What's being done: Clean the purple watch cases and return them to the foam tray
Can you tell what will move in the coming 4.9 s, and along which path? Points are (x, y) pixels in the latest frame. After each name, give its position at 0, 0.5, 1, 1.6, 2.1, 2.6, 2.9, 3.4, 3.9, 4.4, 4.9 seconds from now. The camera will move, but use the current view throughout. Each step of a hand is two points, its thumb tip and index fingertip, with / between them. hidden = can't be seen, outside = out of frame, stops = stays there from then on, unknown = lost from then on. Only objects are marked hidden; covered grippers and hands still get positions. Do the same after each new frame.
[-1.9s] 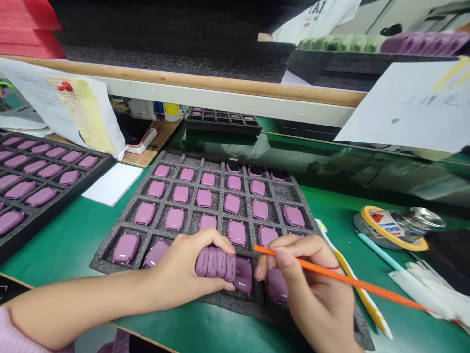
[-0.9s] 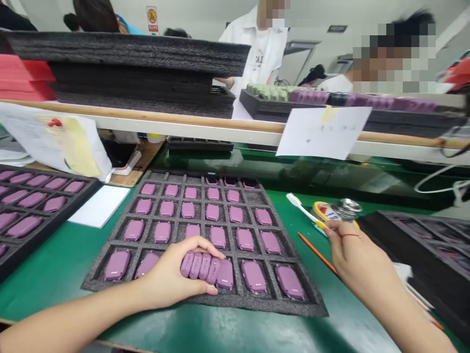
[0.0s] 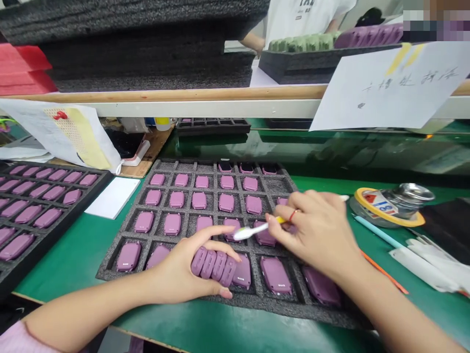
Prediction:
stack of purple watch cases: (214, 266) (211, 265) (207, 257) (205, 248) (208, 258) (210, 260) (208, 256) (212, 262) (212, 262) stops
yellow and white toothbrush: (285, 220) (276, 237) (332, 234) hidden hidden hidden hidden hidden hidden hidden hidden
folded white wipe: (422, 270) (422, 270) (420, 248) (418, 230) (410, 195) (231, 263) (224, 252) (238, 257) (248, 244) (242, 256) (249, 260)
left hand: (232, 299)/(235, 229) (232, 299)/(235, 234) (228, 281)/(228, 247) (221, 254)/(222, 234) (231, 292)/(227, 253) (232, 300)/(225, 256) (234, 289)/(222, 251) (236, 295)/(226, 257) (234, 298)/(230, 258) (235, 301)/(225, 262) (235, 305)/(230, 263)
right hand: (267, 221)/(275, 232) (266, 226)/(276, 235) (362, 211)/(373, 221) (409, 229)/(420, 229) (406, 185)/(416, 190) (231, 258)/(226, 264) (226, 247)/(223, 251) (235, 254)/(230, 257) (237, 242)/(234, 243) (225, 252)/(222, 257) (239, 257)/(235, 264)

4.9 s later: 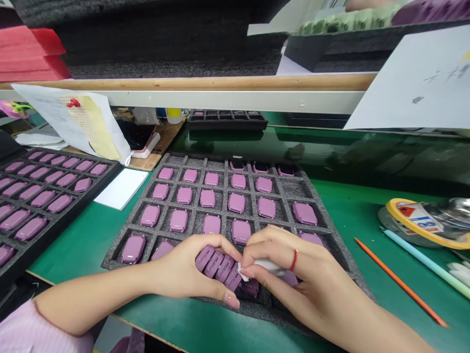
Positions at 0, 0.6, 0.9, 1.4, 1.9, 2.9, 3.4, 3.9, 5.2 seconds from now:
stack of purple watch cases: (219, 268) (219, 268) (219, 265) (220, 268) (219, 268) (219, 269) (218, 268) (220, 274) (212, 254)
folded white wipe: (261, 267) (268, 260) (261, 265) (268, 266) (252, 254) (242, 269) (252, 268) (265, 265) (428, 293)
left hand: (242, 312)/(238, 266) (243, 313)/(238, 265) (245, 312)/(236, 267) (241, 318)/(240, 266) (241, 313)/(234, 265) (243, 323)/(246, 258) (243, 320)/(251, 253) (240, 323)/(250, 250) (238, 281)/(236, 251)
right hand: (250, 263)/(245, 270) (251, 251)/(250, 262) (241, 258)/(234, 265) (256, 263)/(254, 273) (239, 247)/(235, 256) (249, 269)/(242, 274) (250, 267)/(244, 275) (253, 263)/(250, 276) (459, 247)/(446, 253)

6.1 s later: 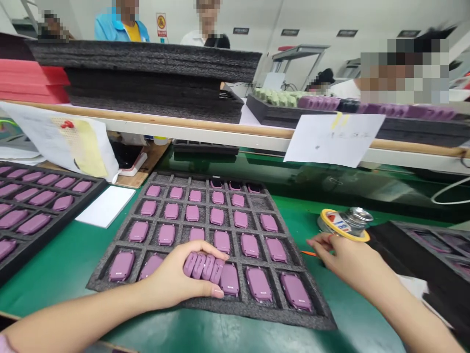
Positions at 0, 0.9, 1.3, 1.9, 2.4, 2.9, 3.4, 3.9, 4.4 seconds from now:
stack of purple watch cases: (203, 268) (206, 268) (205, 269) (204, 269) (201, 268) (189, 276) (197, 275) (200, 272) (198, 271)
yellow and white toothbrush: hidden (272, 244) (258, 255) (251, 255) (312, 223) (317, 237) stops
left hand: (226, 297)/(221, 260) (228, 299)/(223, 250) (227, 300)/(225, 247) (226, 297)/(224, 245) (228, 298)/(217, 242) (215, 306)/(211, 249) (219, 322)/(217, 238) (223, 311)/(215, 241) (224, 301)/(217, 242)
right hand: (310, 242)/(313, 252) (239, 243)/(258, 262) (238, 244)/(251, 259) (235, 252)/(248, 260) (293, 210)/(296, 223) (190, 302)/(188, 226) (181, 307)/(193, 222) (221, 226)/(192, 227) (205, 255)/(194, 224)

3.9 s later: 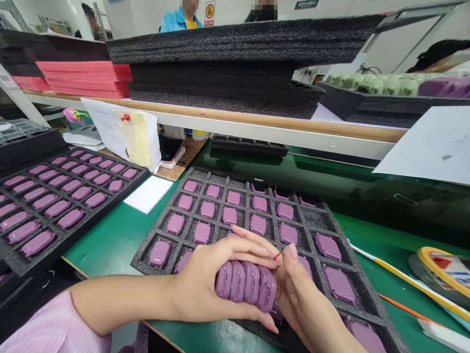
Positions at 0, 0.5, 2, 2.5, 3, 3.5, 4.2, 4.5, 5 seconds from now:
stack of purple watch cases: (245, 284) (244, 284) (241, 268) (253, 272) (248, 271) (251, 268) (236, 264) (238, 265) (254, 272)
left hand: (277, 342)/(271, 257) (277, 330)/(271, 257) (270, 272)/(254, 236) (247, 246)/(251, 231) (273, 325)/(252, 227) (273, 317)/(249, 226) (262, 278)/(244, 239) (269, 300)/(248, 236) (240, 231)/(265, 250)
right hand: (276, 239)/(233, 230) (260, 271)/(236, 227) (230, 270)/(259, 211) (230, 277)/(266, 205) (231, 275)/(259, 207) (228, 277)/(254, 208) (227, 272)/(253, 214) (231, 271)/(255, 214) (236, 272)/(282, 202)

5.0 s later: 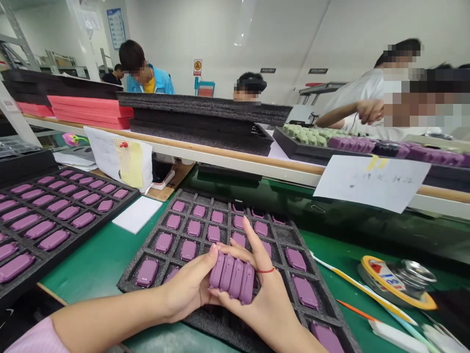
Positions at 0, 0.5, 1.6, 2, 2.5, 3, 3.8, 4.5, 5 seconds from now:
stack of purple watch cases: (232, 277) (234, 277) (232, 277) (233, 277) (229, 284) (224, 286) (222, 276) (222, 273) (227, 296)
left hand: (220, 241)/(242, 260) (222, 244)/(239, 251) (240, 281)/(237, 259) (236, 297)/(237, 262) (252, 330)/(247, 267) (243, 311)/(244, 272) (237, 311)/(242, 265) (223, 267)/(237, 273) (248, 330)/(249, 287)
right hand: (219, 281)/(249, 217) (220, 282)/(244, 219) (220, 283)/(236, 223) (217, 286)/(237, 219) (212, 301)/(232, 235) (216, 307)/(216, 248) (221, 311)/(227, 237) (229, 292)/(241, 291) (229, 322)/(219, 239)

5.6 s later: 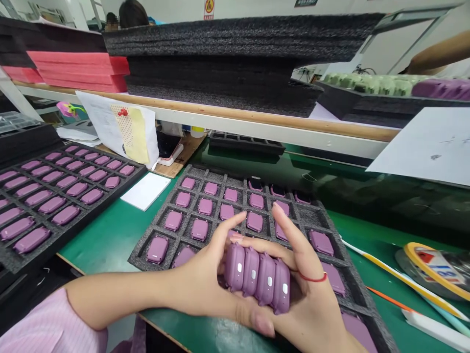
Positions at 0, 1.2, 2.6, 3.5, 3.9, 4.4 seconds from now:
stack of purple watch cases: (257, 277) (245, 275) (249, 277) (241, 274) (238, 283) (239, 282)
left hand: (277, 348)/(250, 219) (274, 329)/(270, 260) (268, 313)/(271, 255) (257, 292)/(269, 263) (264, 316)/(266, 267) (274, 324)/(275, 273)
right hand: (233, 286)/(276, 209) (227, 311)/(261, 231) (223, 291)/(246, 214) (225, 276)/(239, 219) (262, 251)/(226, 239) (235, 293)/(228, 233)

